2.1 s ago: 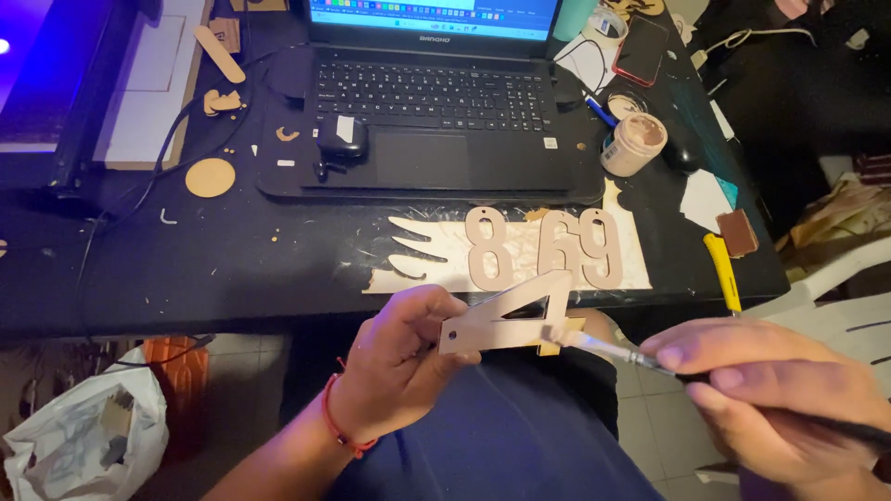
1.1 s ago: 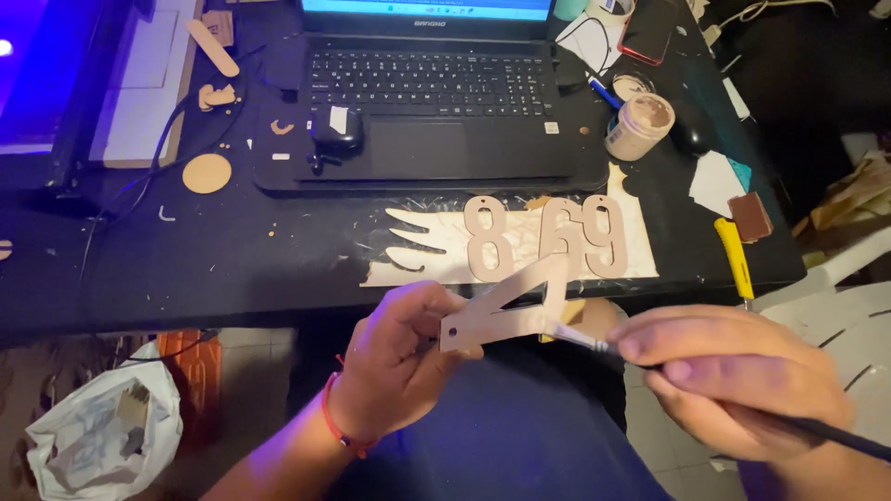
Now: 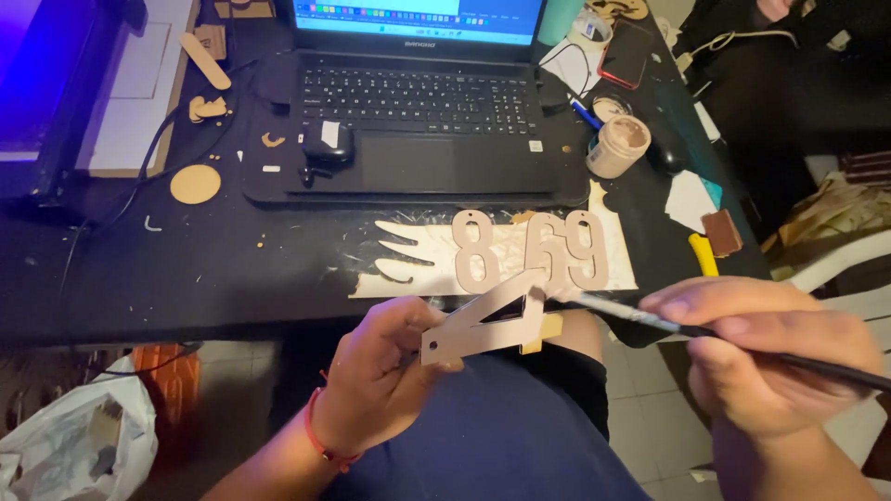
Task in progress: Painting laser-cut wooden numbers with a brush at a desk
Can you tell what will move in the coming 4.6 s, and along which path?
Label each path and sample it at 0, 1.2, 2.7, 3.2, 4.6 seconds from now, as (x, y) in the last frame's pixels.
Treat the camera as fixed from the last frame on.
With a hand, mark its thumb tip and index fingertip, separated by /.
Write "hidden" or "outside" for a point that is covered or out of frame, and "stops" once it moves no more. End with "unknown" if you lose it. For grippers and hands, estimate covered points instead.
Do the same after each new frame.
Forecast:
wooden number 4: (497, 321) (493, 322) (483, 316) (485, 316) (470, 319)
black-handled paintbrush: (724, 337) (728, 326) (694, 389) (658, 431) (704, 356)
left hand: (456, 356)/(437, 326) (444, 359)/(427, 321) (432, 356)/(422, 316) (435, 358)/(423, 319) (425, 362)/(412, 348)
right hand: (703, 342)/(719, 326) (697, 331)/(711, 312) (664, 389)/(678, 377) (614, 419)/(630, 403) (654, 334)/(644, 337)

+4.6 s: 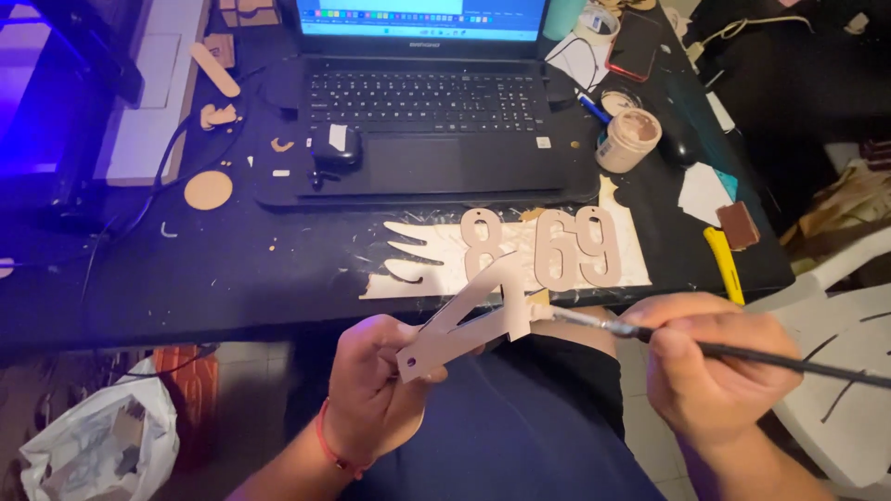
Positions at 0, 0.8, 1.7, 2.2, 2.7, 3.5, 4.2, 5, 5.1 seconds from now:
wooden number 4: (476, 316) (478, 312) (478, 316) (481, 321) (485, 329) (481, 320) (474, 317) (490, 294) (489, 295)
black-handled paintbrush: (717, 349) (735, 348) (720, 390) (670, 428) (712, 361) (729, 344) (740, 316) (735, 361) (736, 365)
left hand: (433, 360)/(419, 347) (430, 366)/(409, 338) (441, 371)/(441, 387) (441, 368)/(444, 400) (446, 375)/(433, 406) (440, 377)/(420, 354) (430, 373)/(405, 353) (462, 350)/(422, 331) (462, 350)/(421, 330)
right hand: (664, 328)/(655, 331) (728, 339)/(742, 338) (702, 380)/(702, 378) (649, 425)/(650, 408) (652, 330)/(633, 334) (663, 317)/(644, 322) (718, 307)/(721, 309) (804, 401)/(771, 358) (796, 388)/(765, 362)

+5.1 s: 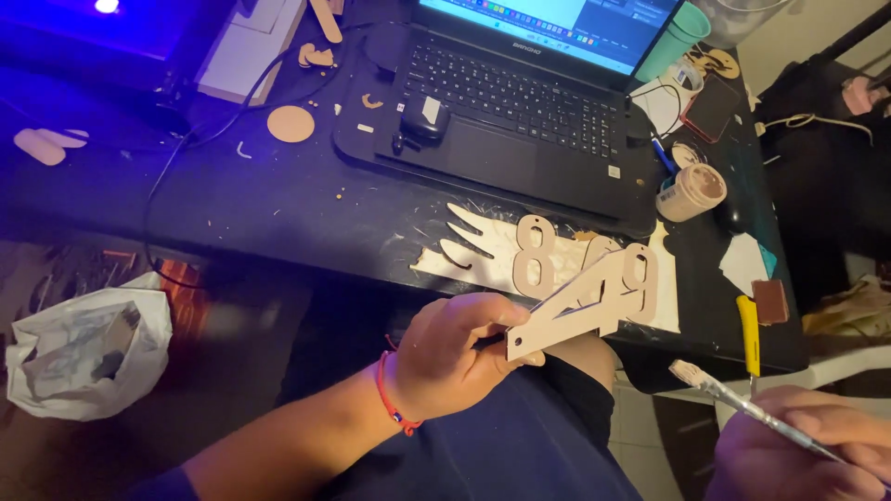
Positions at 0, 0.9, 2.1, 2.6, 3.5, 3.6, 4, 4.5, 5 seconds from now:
wooden number 4: (576, 302) (599, 321) (703, 343) (724, 303) (705, 285) stops
black-handled paintbrush: (787, 431) (808, 435) (772, 459) (737, 371) (857, 460) (854, 464) (837, 450) (695, 316) (734, 314)
left hand: (535, 346)/(513, 315) (553, 299)/(546, 271) (651, 323)/(646, 275) (622, 362)/(622, 365) (588, 354)/(547, 348) (630, 363)/(583, 338) (622, 326)/(646, 284) (651, 327)/(653, 298) (646, 322)/(646, 303)
right hand: (851, 467)/(814, 437) (796, 443)/(786, 418) (709, 402)/(725, 399) (707, 341)/(723, 343) (825, 407)/(821, 404) (843, 428)/(827, 414) (792, 407)/(809, 394) (674, 318)/(669, 305) (700, 302)/(707, 295)

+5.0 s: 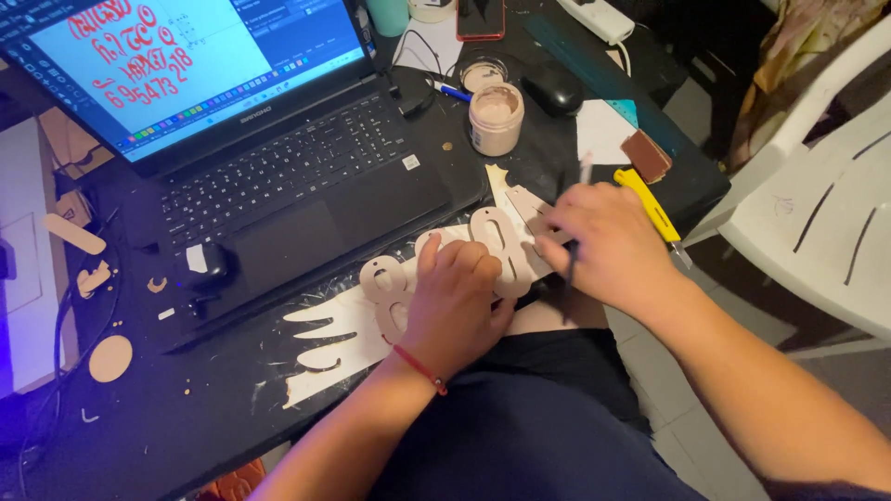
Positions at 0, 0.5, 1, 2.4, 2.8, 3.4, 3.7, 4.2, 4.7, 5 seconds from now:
wooden number 9: (501, 248) (532, 282) (460, 321) (406, 367) (322, 396) (333, 381) (332, 382) (398, 358) (451, 337) (441, 367)
black-handled paintbrush: (576, 230) (635, 310) (552, 367) (571, 39) (521, 43) (514, 45) (513, 48) (609, 42) (585, 317) (552, 383)
left hand: (505, 299)/(490, 284) (526, 351)/(513, 331) (452, 388)/(437, 266) (345, 373)/(451, 381) (281, 407)/(355, 396) (281, 419)/(370, 373) (277, 418)/(371, 374) (346, 370)/(438, 370) (377, 359)/(492, 375) (361, 407)/(488, 396)
right hand: (538, 243)/(545, 227) (559, 292)/(564, 305) (483, 362)/(499, 346) (565, 51)/(559, 47) (515, 50)/(511, 49) (496, 78)/(509, 76) (491, 86)/(519, 91) (587, 37)/(591, 47) (584, 330)/(604, 300) (523, 390)/(544, 366)

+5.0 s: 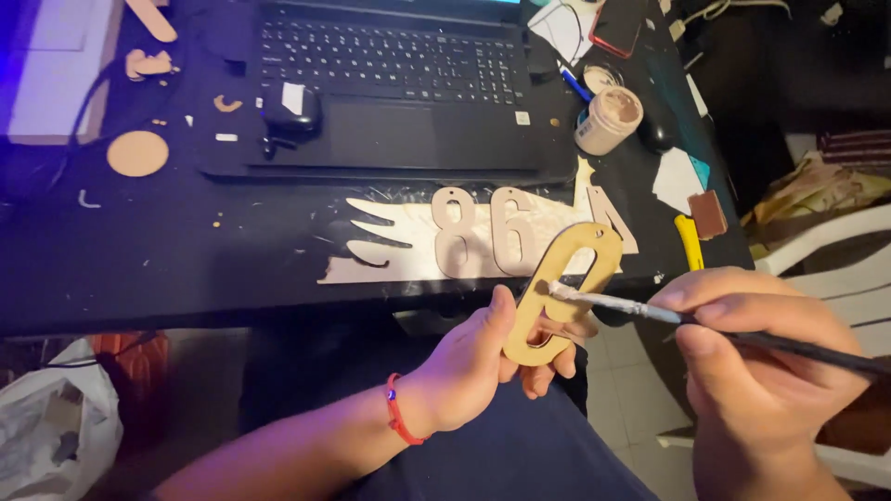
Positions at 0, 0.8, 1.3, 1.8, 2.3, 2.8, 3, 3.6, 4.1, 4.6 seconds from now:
wooden number 9: (561, 294) (536, 303) (534, 308) (529, 308) (516, 304) (514, 303) (511, 302) (510, 307) (511, 316) (515, 321)
black-handled paintbrush: (717, 330) (697, 341) (699, 330) (669, 382) (723, 377) (730, 313) (727, 360) (714, 353) (751, 301) (762, 297)
left hand: (502, 291)/(588, 336) (472, 307)/(571, 341) (468, 312)/(569, 348) (462, 312)/(567, 340) (449, 303)/(553, 348) (448, 300)/(540, 358) (445, 299)/(538, 356) (447, 305)/(536, 358) (446, 309)/(534, 369) (452, 308)/(536, 374)
right hand: (681, 328)/(709, 315) (658, 326)/(689, 328) (653, 324)/(684, 310) (611, 367)/(635, 355) (693, 371)/(721, 363) (686, 301)/(720, 298) (675, 352)/(704, 340) (649, 341)/(671, 327) (701, 295)/(731, 290) (731, 305)/(764, 295)

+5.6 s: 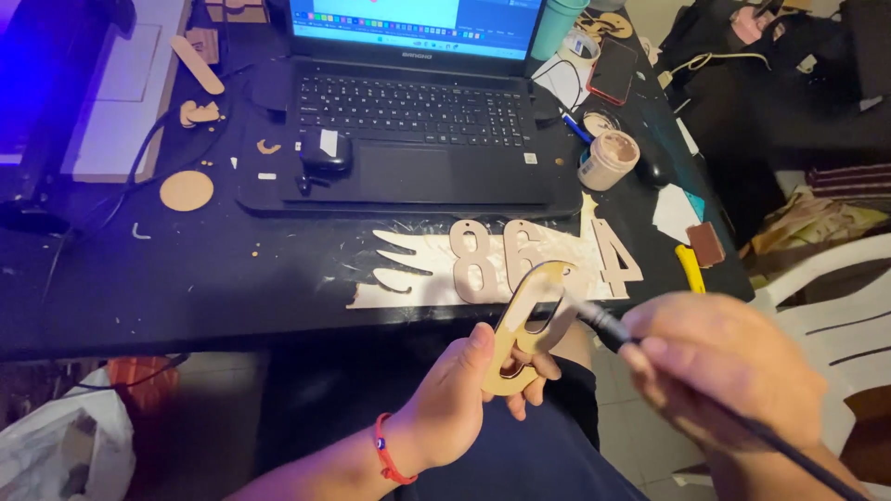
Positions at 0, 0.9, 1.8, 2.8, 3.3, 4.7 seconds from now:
black-handled paintbrush: (703, 394) (698, 382) (714, 376) (746, 381) (751, 359) (598, 425)
left hand: (479, 327)/(556, 376) (467, 331)/(554, 371) (472, 332)/(548, 384) (474, 330)/(551, 389) (478, 334)/(550, 396) (460, 322)/(544, 364)
right hand: (629, 356)/(648, 352) (644, 370)/(664, 357) (647, 348)/(670, 343) (692, 356)/(718, 352) (679, 346)/(707, 340) (579, 432)/(582, 421)

